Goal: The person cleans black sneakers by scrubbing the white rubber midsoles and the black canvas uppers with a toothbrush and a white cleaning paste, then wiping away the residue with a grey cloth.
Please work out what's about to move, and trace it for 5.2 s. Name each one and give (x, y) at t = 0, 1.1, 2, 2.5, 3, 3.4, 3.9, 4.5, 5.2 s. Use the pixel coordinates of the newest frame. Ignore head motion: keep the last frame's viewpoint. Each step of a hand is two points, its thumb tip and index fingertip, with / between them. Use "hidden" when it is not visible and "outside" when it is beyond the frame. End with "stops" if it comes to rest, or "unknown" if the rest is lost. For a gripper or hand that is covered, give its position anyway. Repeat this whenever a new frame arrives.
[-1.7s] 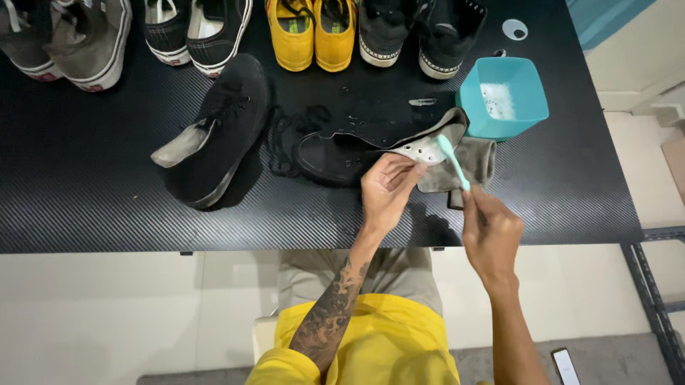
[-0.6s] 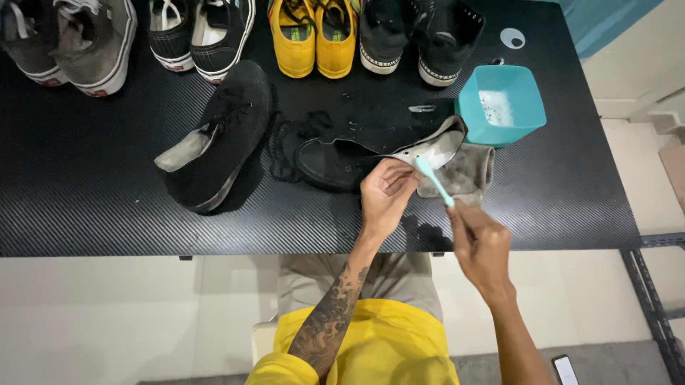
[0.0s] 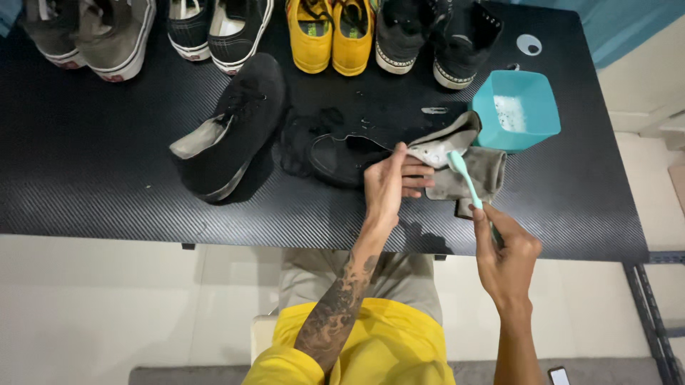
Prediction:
mint green toothbrush: (469, 183) (457, 181) (436, 189) (454, 181) (428, 188) (441, 183) (440, 183) (419, 191) (462, 186)
left hand: (401, 144)/(424, 161) (413, 166)/(424, 170) (411, 164)/(421, 170) (384, 159)/(417, 166) (386, 164)/(412, 170) stops
right hand: (478, 213)/(472, 207) (463, 212)/(463, 209) (443, 216)/(441, 217) (461, 211)/(461, 208) (436, 216)/(438, 215) (447, 211)/(450, 210) (449, 208)/(452, 208) (429, 216)/(433, 215) (472, 213)/(472, 217)

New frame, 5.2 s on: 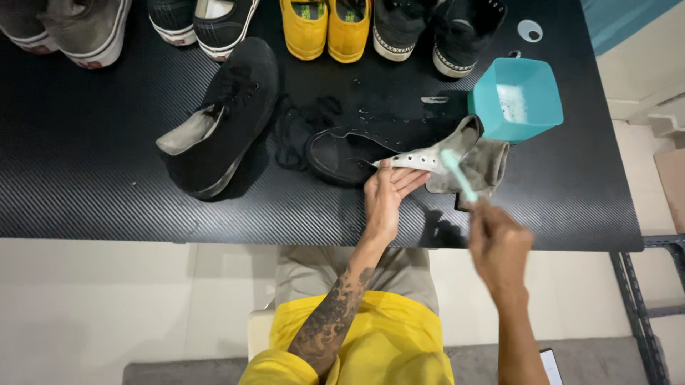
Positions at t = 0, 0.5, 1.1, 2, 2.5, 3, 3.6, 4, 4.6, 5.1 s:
mint green toothbrush: (463, 182) (447, 188) (471, 178) (480, 178) (472, 179) (453, 183) (462, 178) (439, 183) (462, 175) (461, 180)
right hand: (474, 209)/(473, 213) (456, 212)/(455, 219) (480, 199)/(479, 206) (499, 201)/(499, 194) (487, 202)/(486, 206) (466, 209)/(466, 212) (472, 205)/(471, 201) (451, 209)/(449, 202) (473, 202)/(474, 205) (473, 207)/(474, 209)

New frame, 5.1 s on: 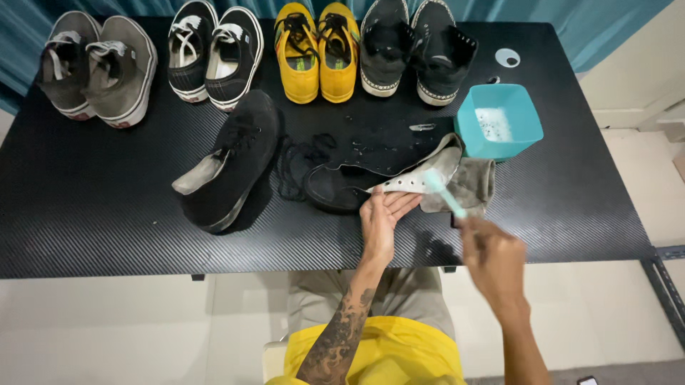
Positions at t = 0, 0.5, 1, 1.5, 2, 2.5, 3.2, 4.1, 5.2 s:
mint green toothbrush: (449, 200) (442, 208) (450, 202) (435, 204) (424, 207) (411, 196) (429, 196) (410, 192) (400, 195)
left hand: (377, 186)/(405, 191) (377, 187)/(405, 189) (378, 188)/(404, 194) (378, 186)/(405, 191) (379, 186)/(405, 190) (376, 186)/(405, 188) (363, 182)/(405, 197) (375, 203)/(391, 205) (367, 210)/(363, 198)
right hand: (462, 225)/(465, 226) (457, 230)/(459, 233) (462, 225)/(460, 225) (448, 229)/(451, 237) (437, 229)/(439, 230) (433, 216)/(438, 217) (446, 210)/(448, 208) (427, 210)/(429, 203) (417, 214)/(421, 206)

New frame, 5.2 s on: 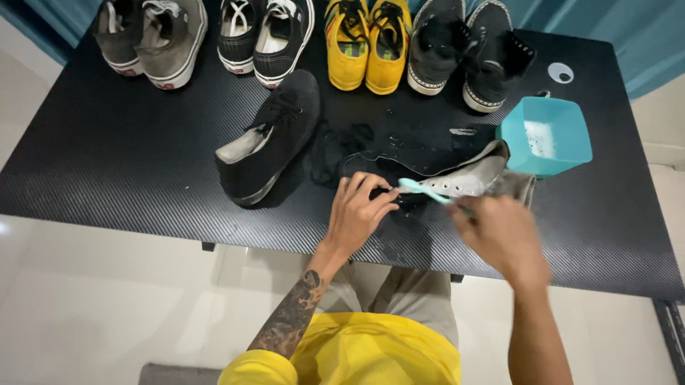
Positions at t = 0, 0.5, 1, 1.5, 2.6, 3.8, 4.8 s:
mint green toothbrush: (433, 195) (457, 196) (461, 204) (574, 184) (575, 152) stops
grey cloth: (508, 189) (508, 189) (508, 189) (508, 189) (495, 206) (413, 184) (428, 187)
left hand: (399, 204)/(397, 192) (399, 202)/(398, 191) (398, 202)/(397, 192) (398, 203)/(397, 189) (397, 204)/(398, 191) (395, 199)/(391, 193) (398, 184)/(394, 189)
right hand: (451, 217)/(455, 209) (475, 213)/(480, 212) (478, 223)/(479, 217) (588, 214)/(585, 219) (510, 210)/(520, 197) (415, 199)/(414, 193) (441, 194)/(438, 187)

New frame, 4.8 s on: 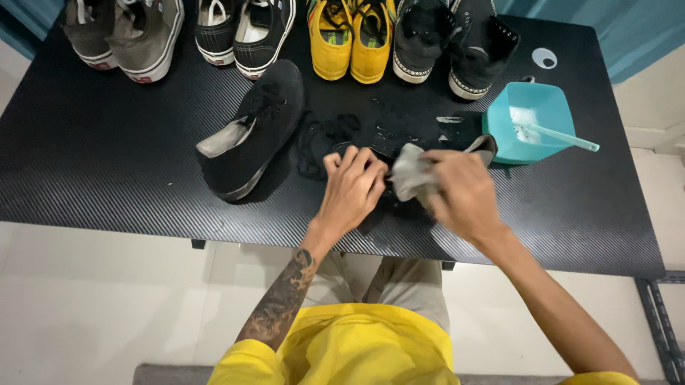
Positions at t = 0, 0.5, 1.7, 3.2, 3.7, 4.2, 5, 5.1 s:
grey cloth: (413, 175) (516, 179) (429, 179) (443, 171) (413, 195) (435, 189) (495, 214) (483, 206)
unlaced black high-top sneaker: (405, 172) (415, 166) (404, 166) (408, 167) (413, 158) (410, 158) (426, 166) (424, 170)
left hand: (384, 174)/(381, 179) (390, 170)/(410, 131) (381, 184)/(382, 171) (392, 183)/(385, 176) (392, 168)/(383, 172) (395, 158)/(383, 168) (437, 164)/(437, 164) (435, 159)/(436, 167)
right hand: (428, 182)/(425, 175) (554, 167)/(552, 146) (454, 194)/(426, 175) (461, 168)/(440, 152) (420, 207)/(416, 194) (446, 194)/(437, 176) (509, 221)/(503, 196) (485, 212)/(492, 189)

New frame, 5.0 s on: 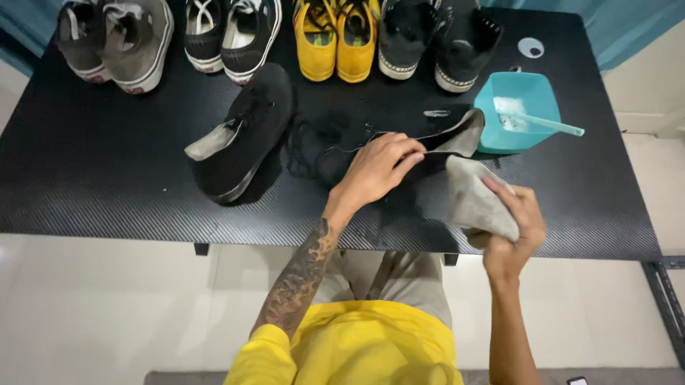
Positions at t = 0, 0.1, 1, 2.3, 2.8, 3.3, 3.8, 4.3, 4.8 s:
grey cloth: (477, 199) (465, 191) (455, 157) (438, 173) (449, 163) (468, 155) (544, 181) (509, 197) (507, 218)
unlaced black high-top sneaker: (412, 157) (411, 161) (410, 164) (407, 170) (410, 170) (414, 169) (421, 172) (415, 172) (453, 141)
left hand: (422, 154)/(423, 154) (421, 149)/(423, 157) (419, 156)/(419, 161) (412, 161)/(413, 168) (417, 162)/(420, 167) (419, 161)/(420, 171) (420, 171)/(416, 175) (460, 162)/(455, 154) (474, 85)/(463, 92)
right hand: (496, 206)/(488, 182) (472, 199)/(476, 175) (474, 165)/(466, 149) (457, 183)/(448, 159) (474, 183)/(458, 152) (486, 160)/(488, 151) (566, 198)/(563, 167) (479, 194)/(513, 157) (501, 118)/(516, 138)

